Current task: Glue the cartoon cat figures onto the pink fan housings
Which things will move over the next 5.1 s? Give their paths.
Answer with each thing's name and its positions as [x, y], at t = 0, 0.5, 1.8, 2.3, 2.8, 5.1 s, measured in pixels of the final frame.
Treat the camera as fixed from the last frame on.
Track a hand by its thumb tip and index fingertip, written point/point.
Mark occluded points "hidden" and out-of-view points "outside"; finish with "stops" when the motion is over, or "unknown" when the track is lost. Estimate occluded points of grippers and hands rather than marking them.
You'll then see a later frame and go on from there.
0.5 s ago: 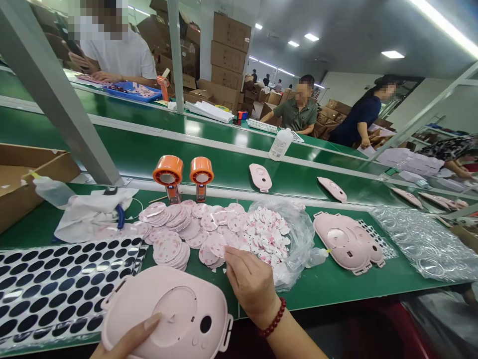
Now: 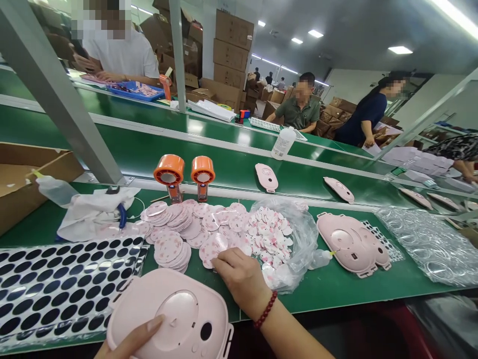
pink fan housing: hidden [182, 304] hidden [172, 297] [165, 304] [185, 299]
round pink patterned disc: [214, 249] [197, 304] hidden [192, 302] [186, 309] [197, 298]
small glue bottle with yellow tip: [320, 259] [320, 259] [328, 253] [252, 321] [235, 321] [319, 257]
right hand: [222, 260]/[210, 266] [191, 352]/[184, 316] [318, 254]/[325, 250] [238, 333]/[244, 304] [235, 319]/[228, 307] [205, 299]/[212, 280]

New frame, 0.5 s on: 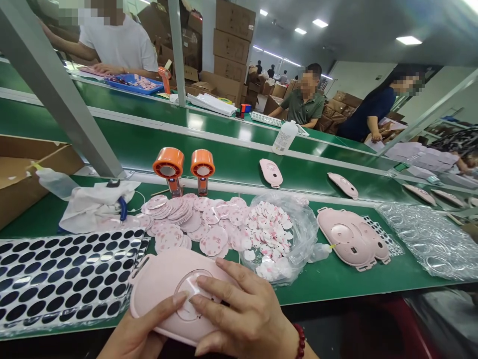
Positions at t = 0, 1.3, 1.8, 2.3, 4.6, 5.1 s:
pink fan housing: [183, 294] hidden [173, 287] [165, 294] [186, 289] [173, 297]
round pink patterned disc: [196, 294] hidden [192, 292] [186, 299] [197, 288] [181, 300]
small glue bottle with yellow tip: [319, 252] [327, 247] [250, 310] [233, 309] [318, 250] [318, 250]
white cartoon cat figure: hidden hidden hidden hidden [216, 280] [188, 309]
right hand: [190, 338]/[183, 305] [316, 248]/[324, 244] [236, 321]/[243, 294] [233, 308]/[226, 296] [203, 289]/[211, 271] [163, 328]/[185, 304]

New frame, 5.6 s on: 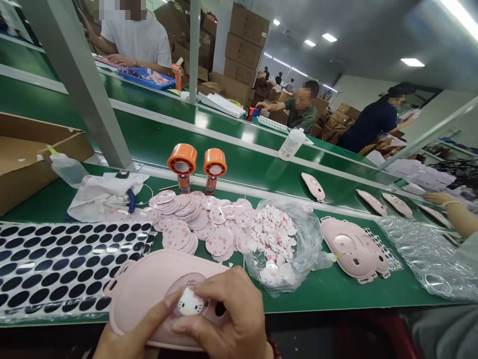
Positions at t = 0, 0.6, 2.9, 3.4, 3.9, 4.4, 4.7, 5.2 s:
pink fan housing: [173, 299] [172, 293] [259, 175] stops
pink fan housing: [350, 248] [350, 248] [355, 231] [261, 297] [79, 346] [78, 346] [89, 338] [86, 336]
round pink patterned disc: [187, 297] [187, 287] hidden hidden hidden hidden hidden hidden
white cartoon cat figure: [191, 302] [181, 292] hidden hidden hidden hidden hidden hidden
left hand: [186, 293]/[159, 266] [179, 284]/[161, 267] unknown
right hand: [171, 319]/[194, 298] [183, 306]/[185, 286] [349, 233]/[355, 234] [287, 306]/[289, 291] [144, 239]/[146, 240] [137, 248]/[143, 236] [156, 219]/[153, 228] [136, 243]/[144, 231]

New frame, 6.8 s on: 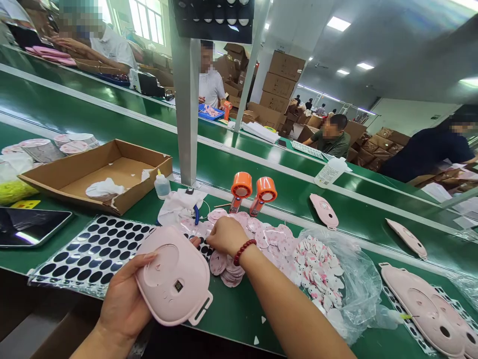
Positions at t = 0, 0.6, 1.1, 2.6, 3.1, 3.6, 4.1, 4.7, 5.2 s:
pink fan housing: [173, 274] [175, 268] [195, 274] hidden hidden [259, 316] [265, 317] [274, 319] [265, 322]
black round sticker: hidden [222, 224] [257, 268] [294, 305] [287, 310] [275, 307] [273, 308] [281, 323] [292, 313]
left hand: [163, 256]/[172, 237] [165, 254]/[169, 235] [182, 262]/[187, 242] unknown
right hand: [202, 238]/[209, 232] [221, 225]/[224, 233] [260, 267]/[256, 275] [303, 305]/[285, 304] [290, 317]/[281, 310] [287, 318]/[275, 314] [279, 313]/[266, 299] [277, 324]/[275, 330] [291, 306]/[289, 314]

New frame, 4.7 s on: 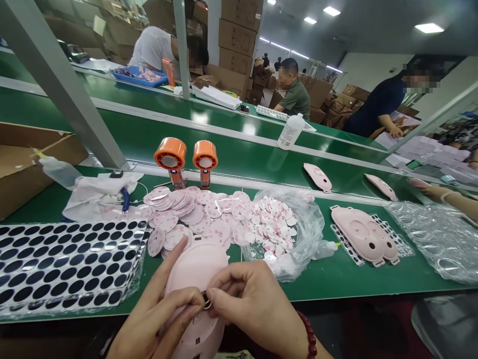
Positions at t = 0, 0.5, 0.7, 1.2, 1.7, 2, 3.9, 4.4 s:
pink fan housing: [196, 297] [198, 299] [194, 300] [187, 297] [182, 287] [182, 284] [173, 290] hidden
black round sticker: [206, 298] [217, 285] [227, 270] [196, 318] [192, 311] [191, 309] hidden hidden
left hand: [194, 298]/[204, 300] [188, 298]/[191, 305] [183, 276]/[185, 283] [178, 257]/[179, 260] [171, 255]/[174, 260] [172, 253]/[174, 261] unknown
right hand: [202, 300]/[202, 306] [211, 280]/[218, 286] [228, 271]/[227, 280] [209, 347]/[196, 334] [200, 340]/[190, 326] [193, 337]/[187, 325] [197, 312]/[205, 265] [214, 244]/[209, 245]

